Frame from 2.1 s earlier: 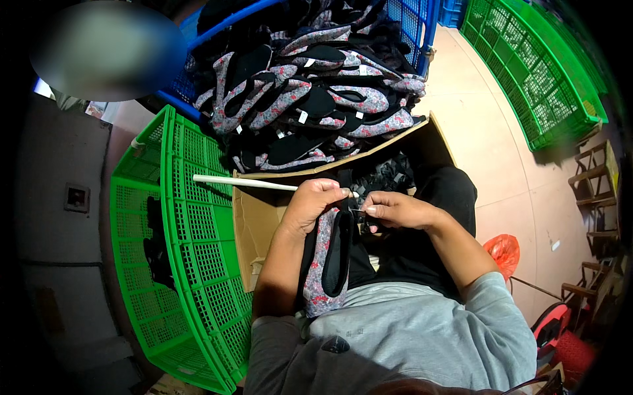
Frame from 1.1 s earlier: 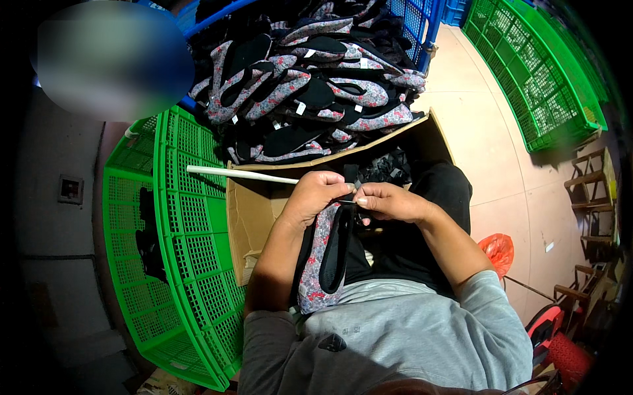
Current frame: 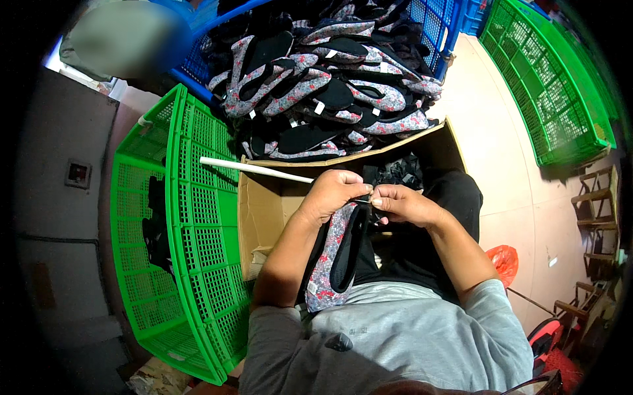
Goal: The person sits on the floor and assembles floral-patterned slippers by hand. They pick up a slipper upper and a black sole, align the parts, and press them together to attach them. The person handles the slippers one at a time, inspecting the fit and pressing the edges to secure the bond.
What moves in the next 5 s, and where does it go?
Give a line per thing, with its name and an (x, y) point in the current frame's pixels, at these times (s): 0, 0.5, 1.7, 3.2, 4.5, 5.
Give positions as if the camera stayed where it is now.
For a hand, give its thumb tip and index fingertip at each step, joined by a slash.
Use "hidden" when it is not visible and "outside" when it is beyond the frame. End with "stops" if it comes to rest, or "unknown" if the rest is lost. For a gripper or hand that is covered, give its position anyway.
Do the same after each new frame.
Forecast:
small black thread snips: (371, 208) (371, 208) (390, 195) (353, 207) (375, 180) (362, 194)
left hand: (369, 189)/(367, 195) (367, 190)/(366, 194) (366, 178)/(365, 182) (341, 208)/(338, 201) (348, 213)/(340, 190) (336, 214)/(335, 184)
right hand: (372, 200)/(374, 210) (372, 200)/(375, 210) (398, 187)/(386, 195) (357, 217)/(356, 208) (373, 186)/(371, 181) (362, 210)/(361, 181)

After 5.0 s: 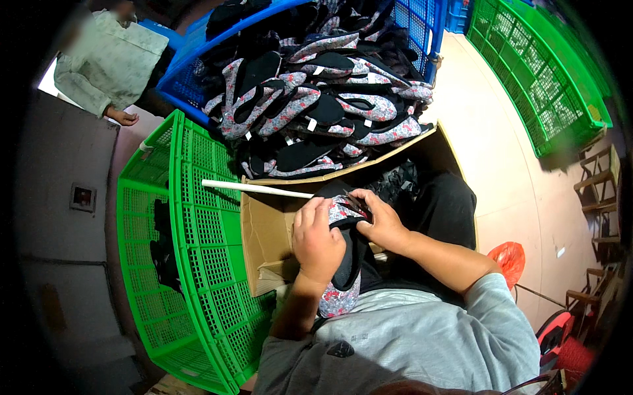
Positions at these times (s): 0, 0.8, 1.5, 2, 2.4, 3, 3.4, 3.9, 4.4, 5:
floral slipper with black sole: (344, 259) (351, 265) (345, 272) (344, 269) (337, 266) (349, 261) (345, 266) (346, 266) stops
small black thread snips: (357, 206) (368, 214) (359, 222) (355, 224) (353, 225) (369, 208) (369, 209) (357, 212) (351, 225) (349, 226)
left hand: (332, 228)/(329, 199) (342, 232)/(344, 216) (330, 240)/(343, 237) (321, 238)/(347, 235) (318, 249)/(330, 233) (349, 239)/(338, 220) (327, 238)/(323, 229) (329, 236)/(329, 234) (337, 235)/(339, 230) (340, 235)/(342, 232)
right hand: (358, 221)/(355, 193) (371, 226)/(359, 210) (351, 238)/(344, 231) (337, 239)/(329, 233) (342, 236)/(338, 232) (355, 221)/(355, 214) (356, 220)/(354, 213) (358, 223)/(350, 206) (355, 232)/(350, 217) (353, 232)/(349, 219)

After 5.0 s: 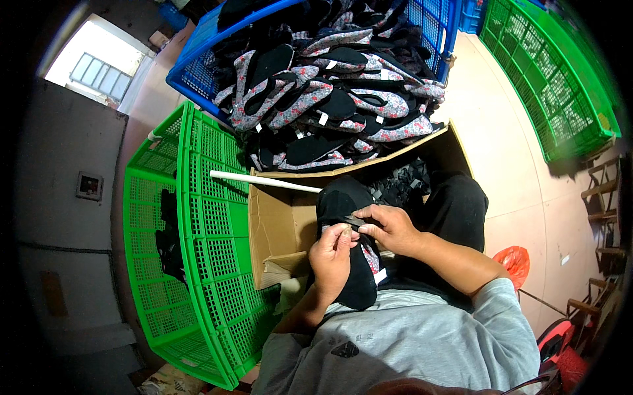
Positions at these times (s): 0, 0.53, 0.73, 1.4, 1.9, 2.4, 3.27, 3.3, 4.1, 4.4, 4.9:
small black thread snips: (358, 222) (357, 221) (365, 215) (371, 213) (375, 211) (375, 211) (370, 225) (370, 225) (372, 244) (376, 243) (380, 235)
left hand: (348, 232)/(350, 228) (352, 232)/(354, 229) (355, 232)/(355, 230) (377, 192)/(375, 183) (329, 169)/(322, 135) (149, 27)/(114, 4) (332, 221)/(326, 205) (331, 221)/(325, 205) (324, 247)/(317, 234) (324, 252)/(316, 242) (317, 248)/(312, 239)
right hand: (361, 229)/(358, 215) (363, 227)/(358, 215) (363, 223)/(359, 209) (362, 225)/(363, 205) (361, 223)/(363, 208) (362, 222)/(363, 209) (359, 242)/(361, 220) (359, 243)/(361, 220) (364, 258)/(363, 238) (369, 255)/(368, 237) (371, 247)/(372, 231)

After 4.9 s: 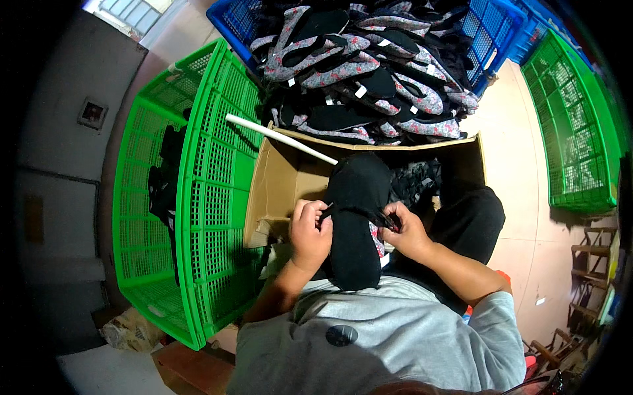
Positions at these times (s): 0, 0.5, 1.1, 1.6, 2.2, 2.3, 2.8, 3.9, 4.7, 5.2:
floral slipper with black sole: (354, 248) (363, 235) (366, 235) (365, 234) (368, 238) (369, 238) (363, 236) stops
small black thread snips: (392, 221) (401, 186) (395, 185) (394, 186) (390, 185) (390, 185) (388, 188) (381, 191) stops
left hand: (327, 218)/(325, 207) (347, 197)/(353, 187) (375, 186)/(371, 179) (368, 176)/(367, 177) (374, 190)/(368, 183) (374, 191)/(369, 186) (364, 180)/(361, 179) (370, 178)/(367, 181) (370, 176)/(370, 177) (370, 176)/(370, 176)
right hand: (380, 231)/(384, 214) (397, 194)/(398, 178) (393, 193)/(393, 181) (394, 191)/(389, 182) (394, 191)/(389, 183) (393, 191)/(389, 184) (391, 194)/(388, 184) (384, 197)/(385, 188) stops

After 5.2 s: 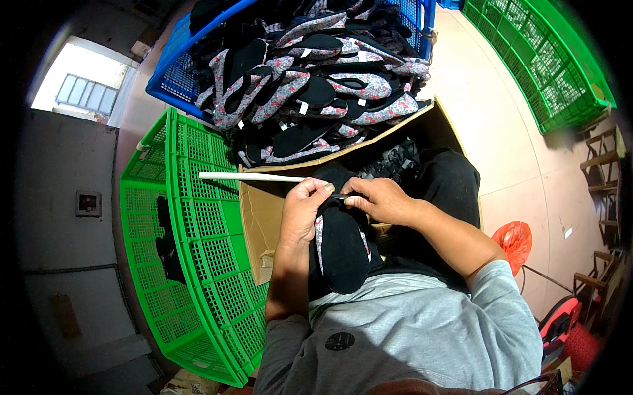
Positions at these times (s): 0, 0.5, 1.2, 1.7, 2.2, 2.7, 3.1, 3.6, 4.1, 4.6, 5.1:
small black thread snips: (342, 197) (349, 203) (361, 195) (366, 193) (372, 200) hidden hidden hidden hidden hidden hidden
left hand: (330, 188)/(330, 188) (334, 165)/(333, 161) (332, 199)/(325, 180) (329, 213)/(319, 201) (335, 215)/(318, 212) (331, 225)/(315, 225) (322, 239)/(312, 238) (316, 245)/(310, 235) (323, 259)/(322, 242) (311, 236)/(303, 236) (318, 231)/(311, 234)
right hand: (348, 202)/(347, 193) (346, 219)/(345, 196) (353, 202)/(352, 192) (355, 208)/(362, 181) (355, 220)/(368, 191) (353, 232)/(363, 196) (351, 231)/(356, 201) (349, 226)/(354, 198) (347, 226)/(352, 200) (348, 217)/(355, 190) (345, 218)/(357, 189)

